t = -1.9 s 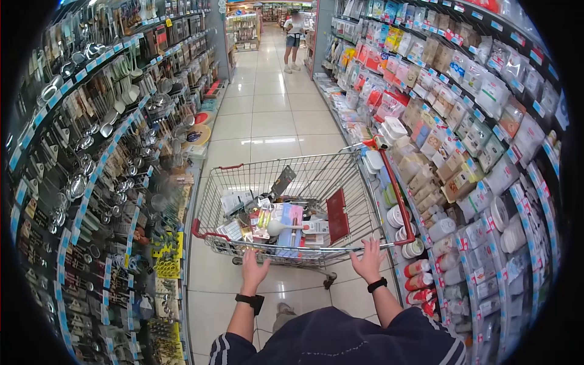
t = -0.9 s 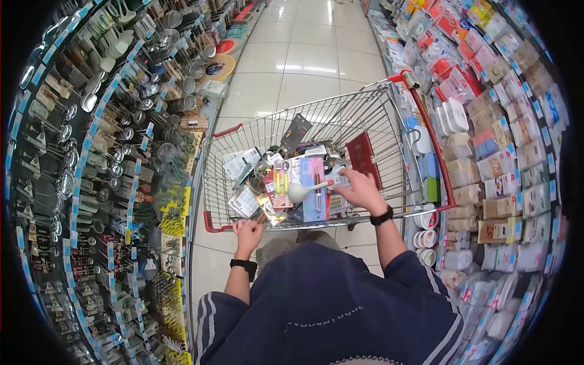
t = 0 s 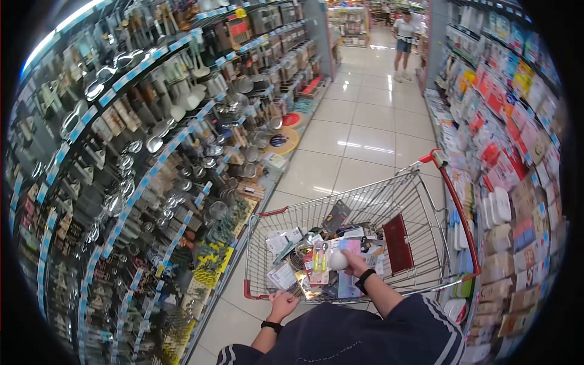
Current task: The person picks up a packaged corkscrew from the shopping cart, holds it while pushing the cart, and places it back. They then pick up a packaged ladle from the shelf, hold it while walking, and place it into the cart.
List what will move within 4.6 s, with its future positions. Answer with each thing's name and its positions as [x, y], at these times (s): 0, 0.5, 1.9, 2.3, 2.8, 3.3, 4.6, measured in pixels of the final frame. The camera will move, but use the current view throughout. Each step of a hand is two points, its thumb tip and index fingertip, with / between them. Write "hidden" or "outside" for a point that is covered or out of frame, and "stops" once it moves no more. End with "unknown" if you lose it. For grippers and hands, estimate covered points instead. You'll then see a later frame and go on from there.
packaged white ladle with pink handle: [345, 252] [341, 252] [253, 278] [235, 285] [248, 282] [243, 278] [263, 275]
left hand: [297, 300]/[294, 303] [305, 272]/[306, 270] [241, 278]/[251, 273] [228, 288]/[235, 280] [279, 307]/[282, 304] [280, 305]/[284, 305] [273, 312]/[271, 305]
right hand: [342, 251]/[341, 256] [344, 266]/[336, 267] [292, 315]/[291, 311] [282, 321]/[284, 317] [284, 323]/[285, 317] [283, 322]/[283, 320] [254, 303]/[254, 299]

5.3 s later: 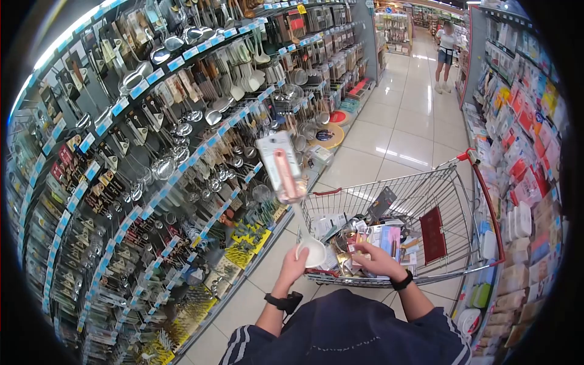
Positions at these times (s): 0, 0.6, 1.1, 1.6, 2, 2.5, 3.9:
metal shopping cart with red handle: [394, 228] [393, 230] [397, 214] [388, 199] [385, 174] [382, 151] [376, 116]
packaged white ladle with pink handle: [294, 199] [281, 168] [298, 150] [293, 132] [286, 112] [283, 91] [314, 112]
left hand: [307, 248]/[309, 246] [304, 207]/[310, 210] [318, 190]/[322, 194] [310, 164]/[309, 166] [299, 138]/[299, 142] [295, 112]/[299, 118] [321, 127]/[322, 132]
right hand: [355, 259]/[356, 248] [399, 279]/[407, 275] [405, 264]/[412, 258] [412, 234]/[415, 231] [406, 209]/[409, 205] [404, 174]/[405, 173] [397, 135]/[398, 132]

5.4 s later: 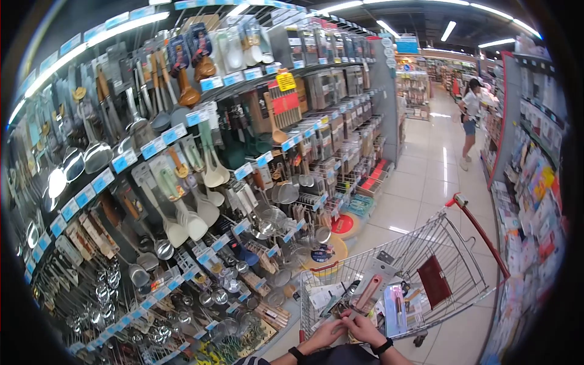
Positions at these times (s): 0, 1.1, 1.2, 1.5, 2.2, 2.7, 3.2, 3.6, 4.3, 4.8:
metal shopping cart with red handle: [400, 283] [402, 293] [400, 295] [392, 319] outside outside outside hidden hidden hidden
packaged white ladle with pink handle: [360, 303] [281, 347] [276, 352] outside outside hidden hidden hidden hidden hidden
left hand: [346, 330]/[347, 321] [294, 359]/[296, 355] [288, 363]/[289, 360] outside unknown
right hand: [344, 321]/[343, 319] [363, 350]/[369, 343] [364, 351]/[369, 345] outside/[371, 358] outside unknown

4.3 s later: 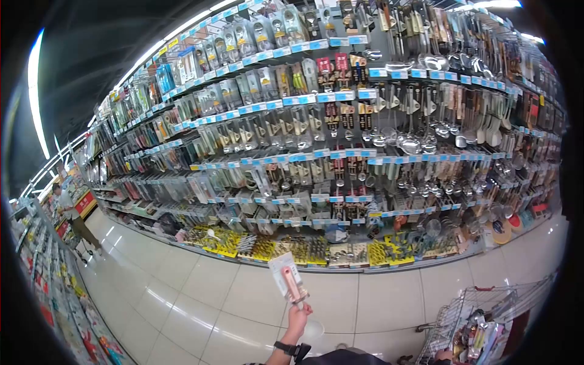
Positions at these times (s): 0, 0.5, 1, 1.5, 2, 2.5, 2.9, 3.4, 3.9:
metal shopping cart with red handle: [488, 328] [452, 359] outside outside outside outside [476, 354] [491, 337] [506, 314]
packaged white ladle with pink handle: [297, 297] [268, 271] [284, 293] [335, 309] [361, 345] [401, 321] [456, 270] [463, 235] [491, 226]
left hand: [307, 312]/[306, 309] [276, 286]/[275, 282] [284, 308]/[285, 305] [335, 333]/[343, 325] [367, 361]/[376, 349] [400, 338]/[404, 327] [454, 288]/[456, 279] [464, 250]/[465, 244] [490, 239]/[490, 236]
right hand: [441, 353]/[444, 352] outside outside outside outside outside outside outside outside

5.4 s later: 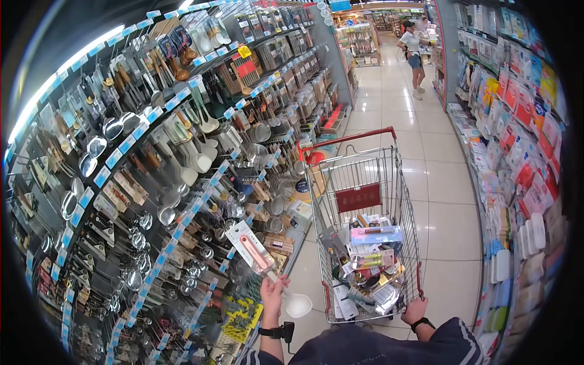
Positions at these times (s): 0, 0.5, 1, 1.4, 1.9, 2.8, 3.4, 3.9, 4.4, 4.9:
metal shopping cart with red handle: [365, 235] [366, 235] [367, 237] [368, 237] [366, 242] [368, 265] [365, 296] [362, 324] [349, 359] outside
packaged white ladle with pink handle: [267, 269] [268, 281] [269, 288] [272, 287] [274, 299] [249, 348] outside outside outside hidden
left hand: [279, 280]/[277, 274] [279, 290]/[277, 284] [280, 298]/[278, 292] [284, 297]/[282, 291] [287, 310]/[284, 303] [263, 357]/[260, 351] outside outside unknown
right hand: [407, 313]/[409, 310] [407, 311]/[406, 310] [407, 312]/[406, 311] [406, 312]/[405, 310] [407, 312]/[405, 309] [405, 328]/[406, 324] [384, 360]/[387, 357] outside outside outside

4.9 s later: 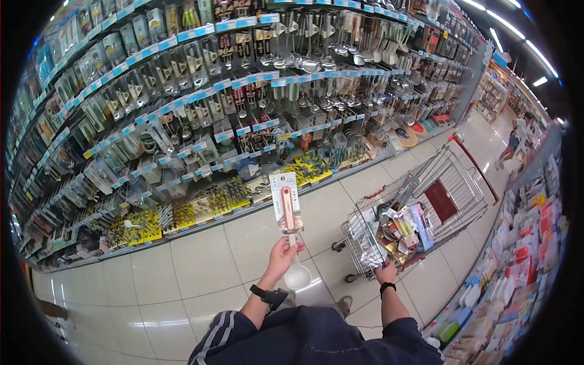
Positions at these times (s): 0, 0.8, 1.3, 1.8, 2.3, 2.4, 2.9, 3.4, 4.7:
metal shopping cart with red handle: [411, 217] [365, 265] [327, 295] [295, 305] [257, 316] [254, 319] [243, 344] [232, 359] [225, 362]
packaged white ladle with pink handle: [291, 232] [212, 272] [184, 288] [144, 277] [124, 269] [120, 271] [119, 299] [105, 303] [65, 257]
left hand: [295, 247]/[295, 240] [216, 286]/[218, 279] [188, 302]/[191, 296] [146, 290]/[150, 285] [125, 282]/[129, 278] [121, 284]/[125, 280] [120, 311]/[124, 307] [107, 315]/[112, 312] [67, 265]/[69, 260]
right hand: [380, 267]/[384, 263] [312, 304]/[313, 306] [273, 338]/[277, 334] [252, 346]/[264, 346] [220, 334]/[237, 337] [217, 337]/[232, 341] [205, 354]/[216, 358] outside [185, 359]/[189, 363]

